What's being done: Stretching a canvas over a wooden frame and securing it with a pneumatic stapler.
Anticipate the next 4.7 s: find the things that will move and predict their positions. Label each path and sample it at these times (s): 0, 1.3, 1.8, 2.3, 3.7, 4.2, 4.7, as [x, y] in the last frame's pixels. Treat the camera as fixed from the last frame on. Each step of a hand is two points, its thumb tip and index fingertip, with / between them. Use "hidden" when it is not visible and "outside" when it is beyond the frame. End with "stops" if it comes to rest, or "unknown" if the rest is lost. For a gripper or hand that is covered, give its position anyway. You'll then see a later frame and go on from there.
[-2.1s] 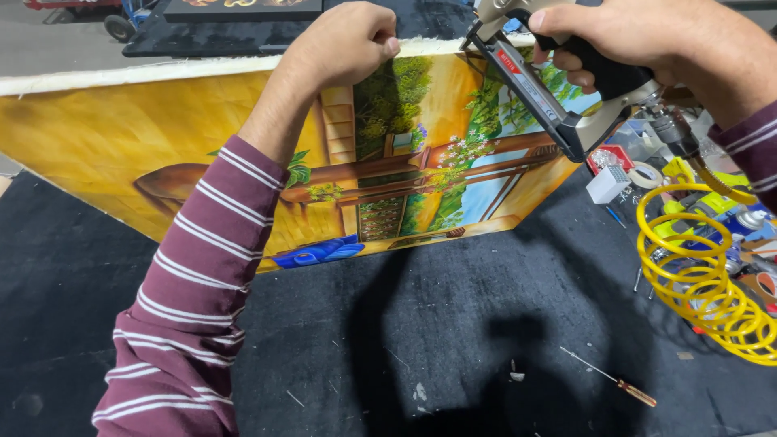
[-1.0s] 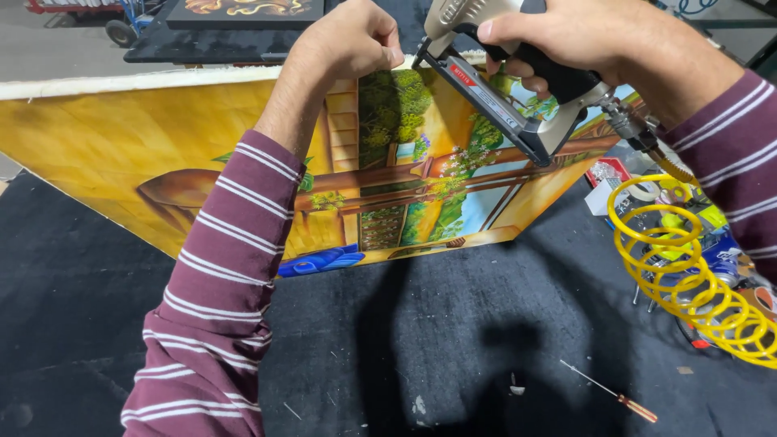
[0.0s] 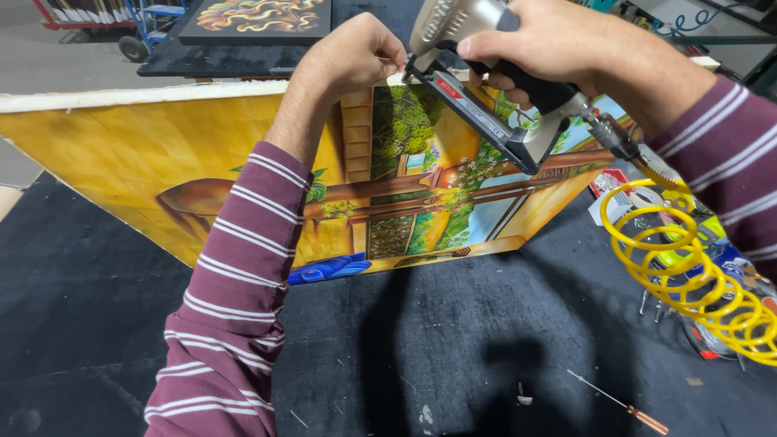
painted canvas on wooden frame: [346, 185] [373, 176] [390, 170] [394, 175] [407, 181] [403, 183] [410, 183]
pneumatic stapler with yellow hose: [492, 76] hidden hidden [506, 400] [659, 366] stops
left hand: [390, 66]/[396, 76] [527, 43]/[521, 55] [505, 51]/[524, 55] [529, 51]/[541, 60] [571, 47]/[593, 35] [588, 52]/[587, 59] [585, 60]/[581, 61]

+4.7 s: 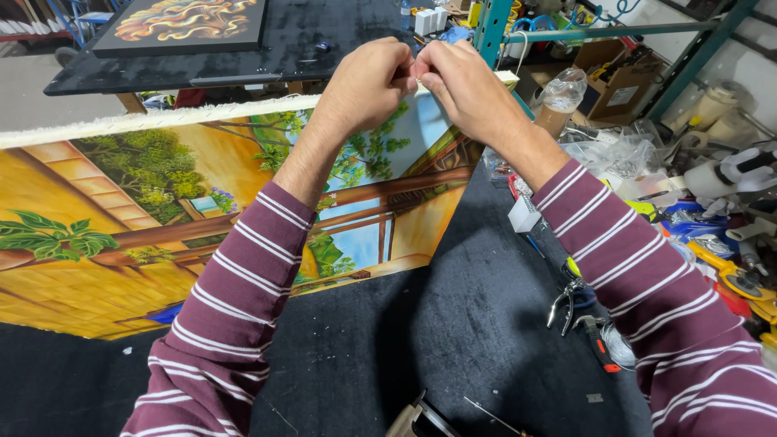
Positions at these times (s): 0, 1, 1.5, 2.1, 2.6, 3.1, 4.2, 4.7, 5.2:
pneumatic stapler with yellow hose: [420, 421] [420, 421] [420, 421] [420, 421] [420, 421] [420, 421] [420, 421] [426, 411] [430, 405]
left hand: [403, 81]/[396, 83] [399, 81]/[395, 85] [391, 76]/[390, 81] [407, 82]/[389, 82] [398, 83]/[381, 90] [396, 80]/[384, 88] [398, 87]/[400, 93] [398, 82]/[398, 88] [405, 77]/[404, 84]
right hand: [425, 73]/[425, 79] [422, 77]/[438, 82] [420, 76]/[434, 77] [418, 71]/[424, 81] [413, 78]/[424, 89] [408, 77]/[429, 94] [420, 71]/[429, 77] unknown

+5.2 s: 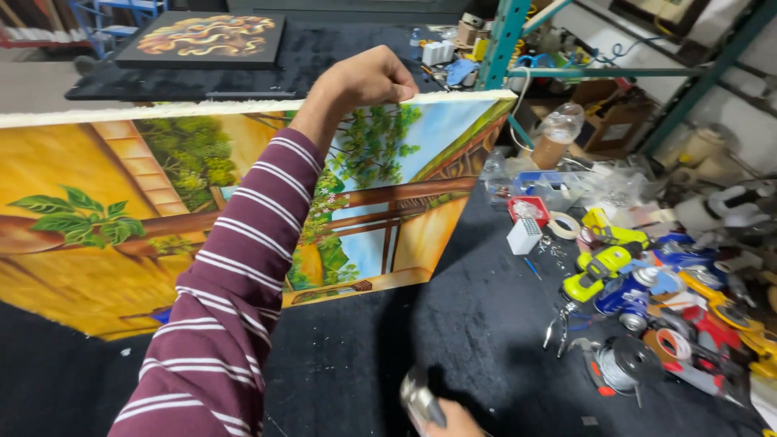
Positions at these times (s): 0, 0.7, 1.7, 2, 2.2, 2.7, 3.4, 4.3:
painted canvas on wooden frame: [212, 222] [213, 228] [213, 227] [214, 230] [215, 229] [230, 228] stops
pneumatic stapler with yellow hose: [422, 403] [445, 108] [392, 98] [417, 104] [516, 128] [605, 125] [610, 115] [626, 108]
left hand: [413, 94]/[412, 101] [406, 95]/[420, 102] [384, 97]/[394, 105] [390, 96]/[406, 101] [401, 94]/[415, 102] [466, 91]/[460, 90] [457, 88]/[448, 100] [475, 100]/[459, 96]
right hand: [428, 411]/[423, 394] [485, 99]/[480, 120] [447, 85]/[448, 108] [460, 88]/[468, 106] [528, 104]/[540, 124] [586, 109]/[593, 125] [563, 105]/[564, 120] [560, 107]/[567, 121]

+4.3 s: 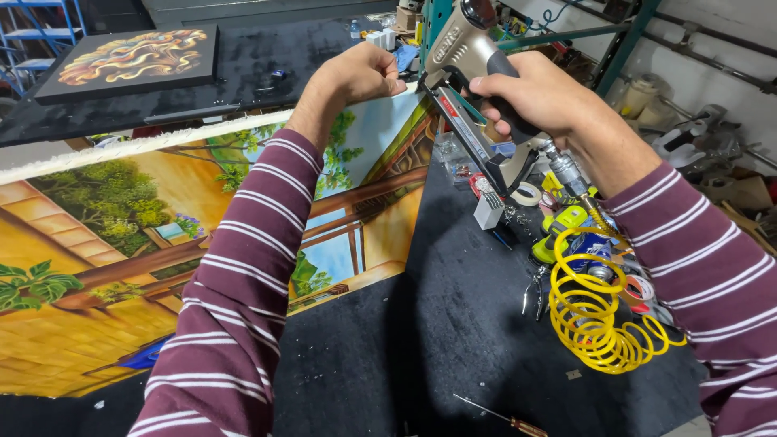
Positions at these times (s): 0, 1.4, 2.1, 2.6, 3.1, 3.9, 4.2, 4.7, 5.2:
painted canvas on wooden frame: [168, 263] [161, 269] [178, 247] [182, 257] [161, 325] outside outside [215, 418] outside
pneumatic stapler with yellow hose: [482, 91] [423, 92] [464, 209] [449, 403] [440, 408] hidden hidden hidden hidden
left hand: [400, 88]/[383, 88] [364, 91]/[384, 95] [348, 78]/[320, 97] [153, 170]/[140, 168] [178, 257]/[143, 267] outside outside outside outside
right hand: [473, 86]/[481, 99] [423, 83]/[432, 104] [479, 193]/[488, 229] [435, 432]/[449, 393] [453, 421]/[448, 399] [463, 391]/[453, 374] [450, 373]/[432, 361] [408, 347]/[424, 319] outside

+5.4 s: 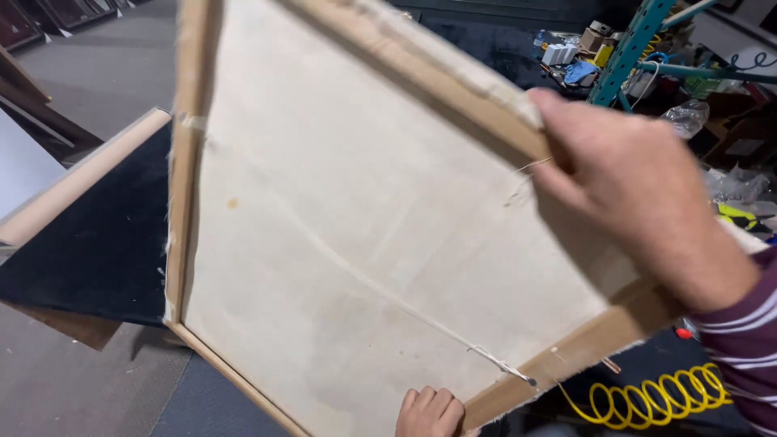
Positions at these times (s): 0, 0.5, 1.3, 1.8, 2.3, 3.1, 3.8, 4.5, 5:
painted canvas on wooden frame: [364, 249] [369, 430] [389, 401] [386, 388] [372, 389] [381, 383] [374, 383] [375, 388] [383, 395]
left hand: [467, 414]/[449, 423] [231, 396]/[241, 393] [343, 380]/[344, 382] [343, 375]/[339, 382] [334, 376]/[333, 382] [332, 360]/[331, 372] [303, 352]/[300, 361] [285, 348]/[285, 358] [279, 349]/[279, 360]
right hand: [544, 160]/[531, 102] [444, 380]/[409, 375] [450, 399]/[435, 389] [455, 390]/[442, 375] [439, 407]/[431, 393] [442, 382]/[431, 374] [442, 380]/[429, 370] [442, 385]/[425, 360] unknown

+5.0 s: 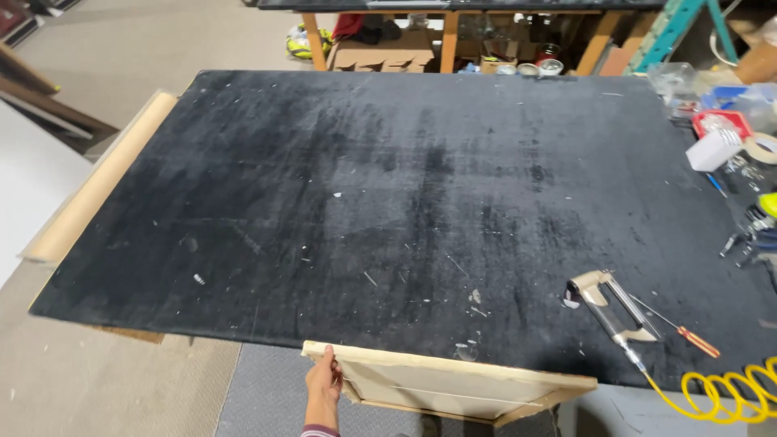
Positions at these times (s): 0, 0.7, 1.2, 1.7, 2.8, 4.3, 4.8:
painted canvas on wooden frame: [443, 386] [426, 375] [437, 378] [437, 375] [437, 376] [449, 369] [451, 373]
left hand: [329, 345]/[331, 358] [331, 360]/[325, 362] [348, 363]/[337, 355] [317, 352]/[314, 363] [305, 344]/[309, 357] [394, 354]/[392, 366] [412, 360]/[409, 371]

